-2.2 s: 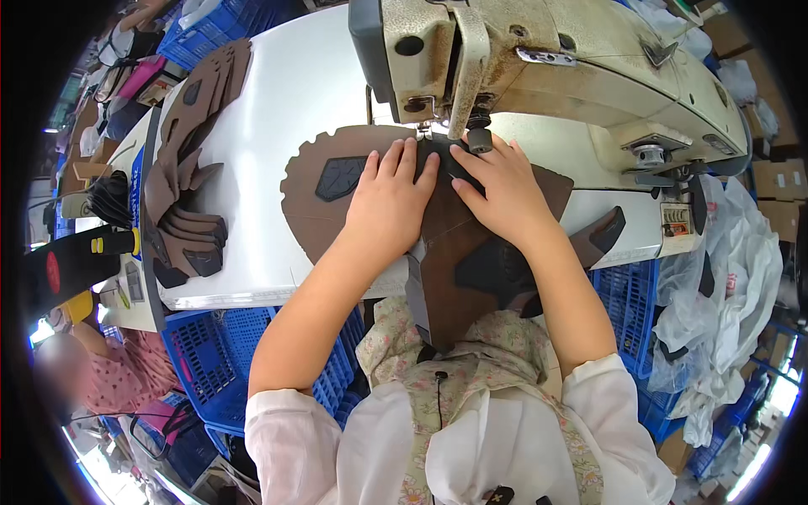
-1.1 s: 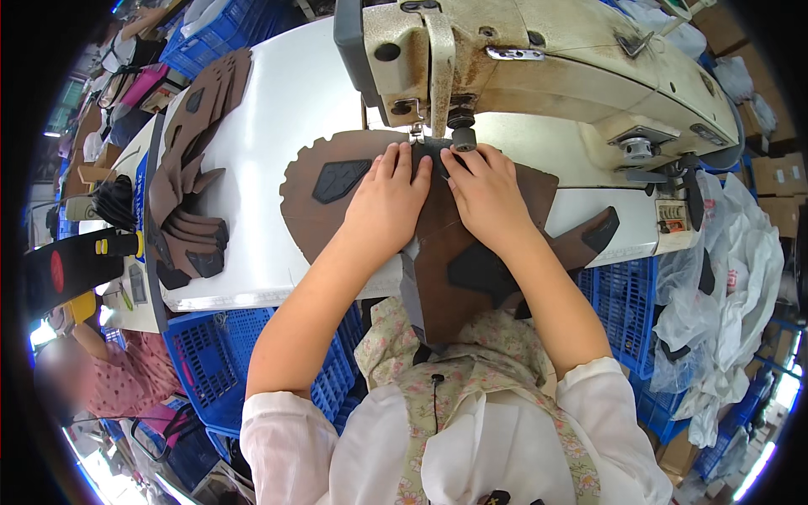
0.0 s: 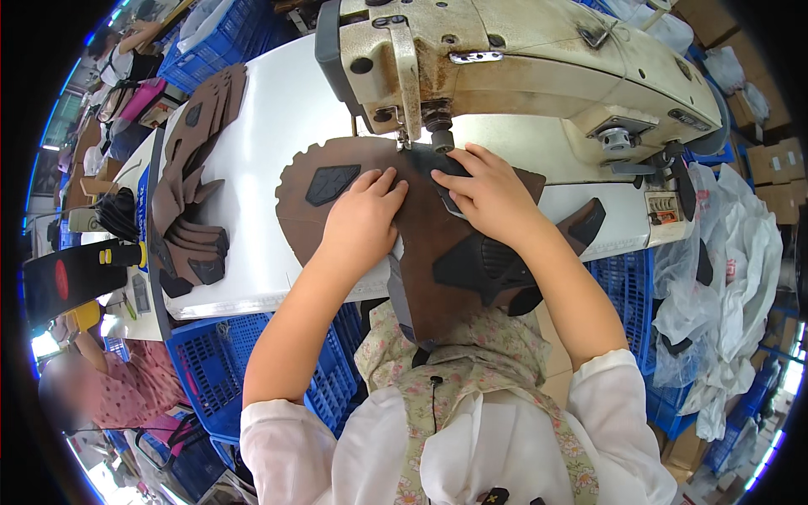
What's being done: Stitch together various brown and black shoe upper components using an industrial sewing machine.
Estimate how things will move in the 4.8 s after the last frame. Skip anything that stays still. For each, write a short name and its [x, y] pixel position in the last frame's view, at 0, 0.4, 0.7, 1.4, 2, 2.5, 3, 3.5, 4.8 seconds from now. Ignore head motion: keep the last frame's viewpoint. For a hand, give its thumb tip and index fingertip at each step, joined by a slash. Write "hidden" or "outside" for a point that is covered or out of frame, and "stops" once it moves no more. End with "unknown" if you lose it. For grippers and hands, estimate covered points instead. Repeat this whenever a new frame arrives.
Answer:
brown and black shoe upper: [424, 225] [423, 221] [421, 213] [419, 209] [416, 207] [407, 201] [391, 188] [391, 184] [401, 169]
left hand: [378, 221]/[402, 181] [376, 211]/[399, 177] [377, 204]/[401, 174] [386, 193]/[388, 166] [398, 200]/[389, 167] [386, 183]/[384, 157] [372, 161]/[377, 141] [374, 203]/[376, 165] [392, 171]/[378, 143]

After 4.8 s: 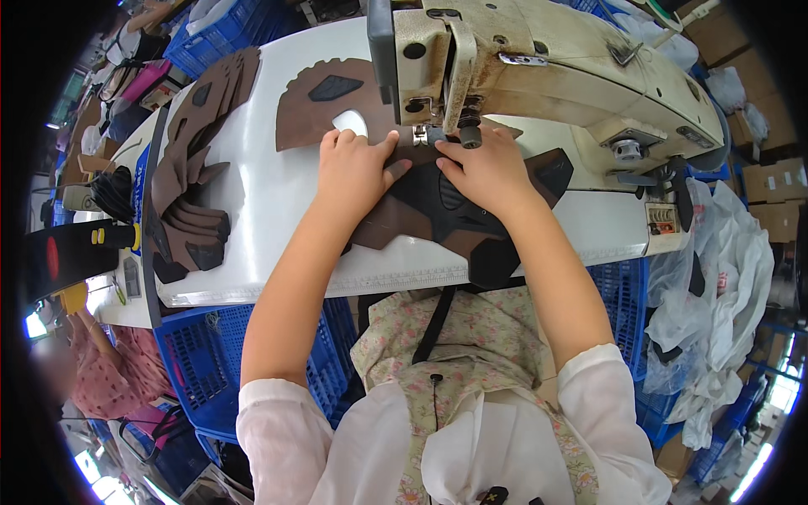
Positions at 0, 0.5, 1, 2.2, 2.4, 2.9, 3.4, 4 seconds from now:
left hand: [404, 165]/[393, 137] [391, 149]/[391, 127] [394, 150]/[389, 134] [392, 149]/[386, 132] [402, 160]/[395, 135] [404, 164]/[398, 131] [402, 147]/[396, 121] [387, 134]/[380, 122]
right hand: [442, 161]/[446, 150] [424, 178]/[437, 163] [423, 180]/[441, 166] [422, 189]/[435, 167] [432, 197]/[439, 172] [434, 199]/[437, 169] [427, 189]/[433, 160] [416, 187]/[427, 155]

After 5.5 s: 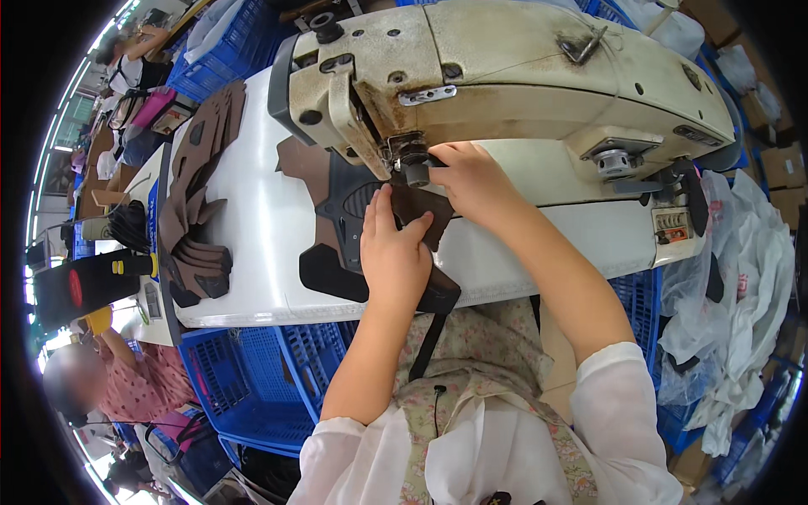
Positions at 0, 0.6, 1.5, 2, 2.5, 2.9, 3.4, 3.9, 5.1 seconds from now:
brown and black shoe upper: [385, 184] [376, 183] [372, 171] [367, 166] [363, 165] [366, 167] [393, 176] [374, 167] [368, 165]
left hand: [410, 241]/[427, 214] [407, 241]/[428, 214] [385, 218]/[408, 201] [381, 214]/[405, 197] [377, 209]/[403, 195] [365, 208]/[396, 196] [352, 201]/[385, 197] [389, 218]/[399, 188] [356, 200]/[384, 185]
right hand: [446, 183]/[417, 173] [451, 184]/[414, 170] [434, 175]/[410, 158] [437, 176]/[417, 164] [453, 158]/[446, 142] [527, 83]/[521, 77] [505, 167]/[507, 140] [438, 208]/[419, 184] [437, 195]/[415, 179]

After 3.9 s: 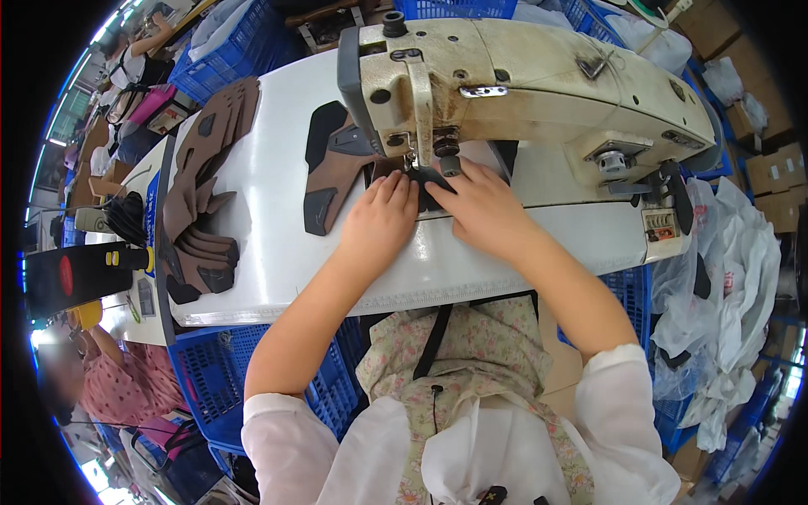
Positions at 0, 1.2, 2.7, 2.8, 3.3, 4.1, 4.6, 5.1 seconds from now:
brown and black shoe upper: [391, 164] [384, 163] [383, 160] [384, 161] [373, 153] [360, 143] [347, 138] [344, 137]
left hand: [402, 215]/[414, 186] [371, 196]/[398, 183] [378, 181]/[387, 170] [379, 183]/[389, 172] [379, 190]/[390, 176] [379, 182]/[394, 169] [384, 175]/[394, 168] [385, 173]/[391, 169]
right hand: [451, 205]/[435, 181] [448, 195]/[427, 179] [448, 208]/[450, 200] [446, 207]/[451, 199] [443, 202]/[446, 196] [440, 196]/[437, 186] [437, 191]/[432, 183] [432, 189]/[429, 180]

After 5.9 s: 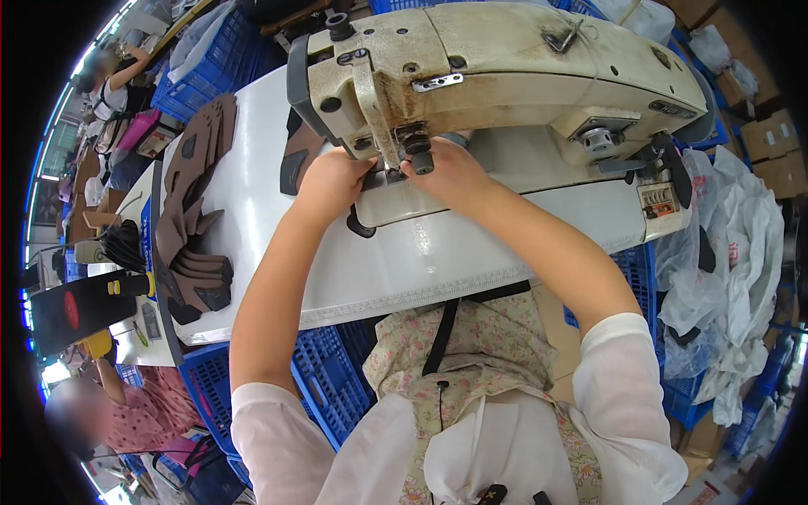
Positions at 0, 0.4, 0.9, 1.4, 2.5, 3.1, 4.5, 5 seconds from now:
brown and black shoe upper: [316, 145] [311, 146] [308, 154] [308, 156] [305, 153] [311, 152] [337, 161] [305, 156]
left hand: [361, 172]/[376, 160] [362, 167]/[373, 157] [351, 172]/[370, 162] [351, 176]/[371, 161] [349, 176]/[371, 159] [348, 174]/[370, 156] [345, 159]/[357, 149] [371, 146]/[373, 130]

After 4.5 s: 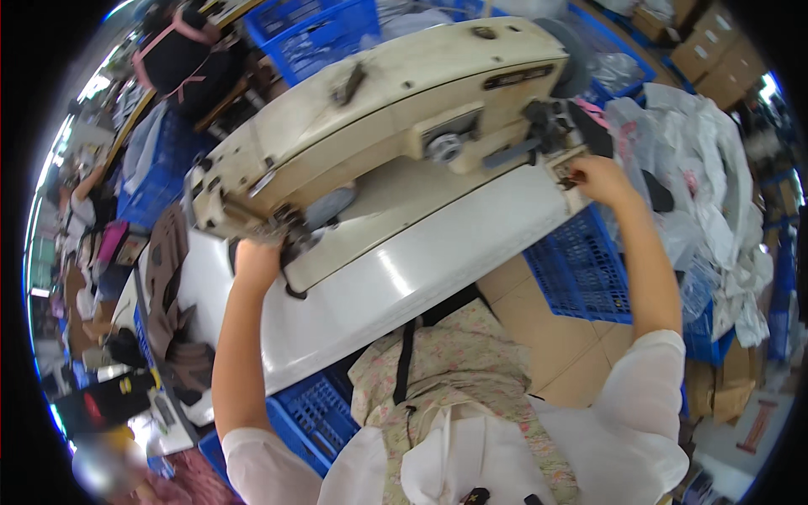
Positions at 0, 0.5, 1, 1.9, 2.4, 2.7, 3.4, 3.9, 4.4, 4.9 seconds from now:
brown and black shoe upper: [271, 240] [244, 244] [240, 237] [248, 230] [234, 235] [233, 237] [228, 237] [225, 239] [226, 237] [176, 250]
orange-handled thread snips: [571, 179] [576, 173] [441, 265] [257, 285] [331, 299] [316, 284] [283, 252] [281, 251] [285, 261] [326, 300]
left hand: [277, 237]/[285, 225] [292, 221]/[292, 205] [287, 257]/[280, 241] [301, 260]/[298, 246] [268, 273]/[269, 250] [262, 279]/[262, 255] [255, 276]/[250, 253] [244, 274]/[240, 261] [239, 269]/[232, 254] [149, 269]/[148, 256]
right hand: [581, 181]/[576, 174] [581, 161]/[583, 163] [440, 253]/[435, 248] [252, 275]/[258, 216] [327, 297]/[306, 255] [322, 294]/[322, 265] [307, 262]/[295, 239] [302, 260]/[296, 246] [304, 266]/[294, 247] [345, 312]/[326, 282]

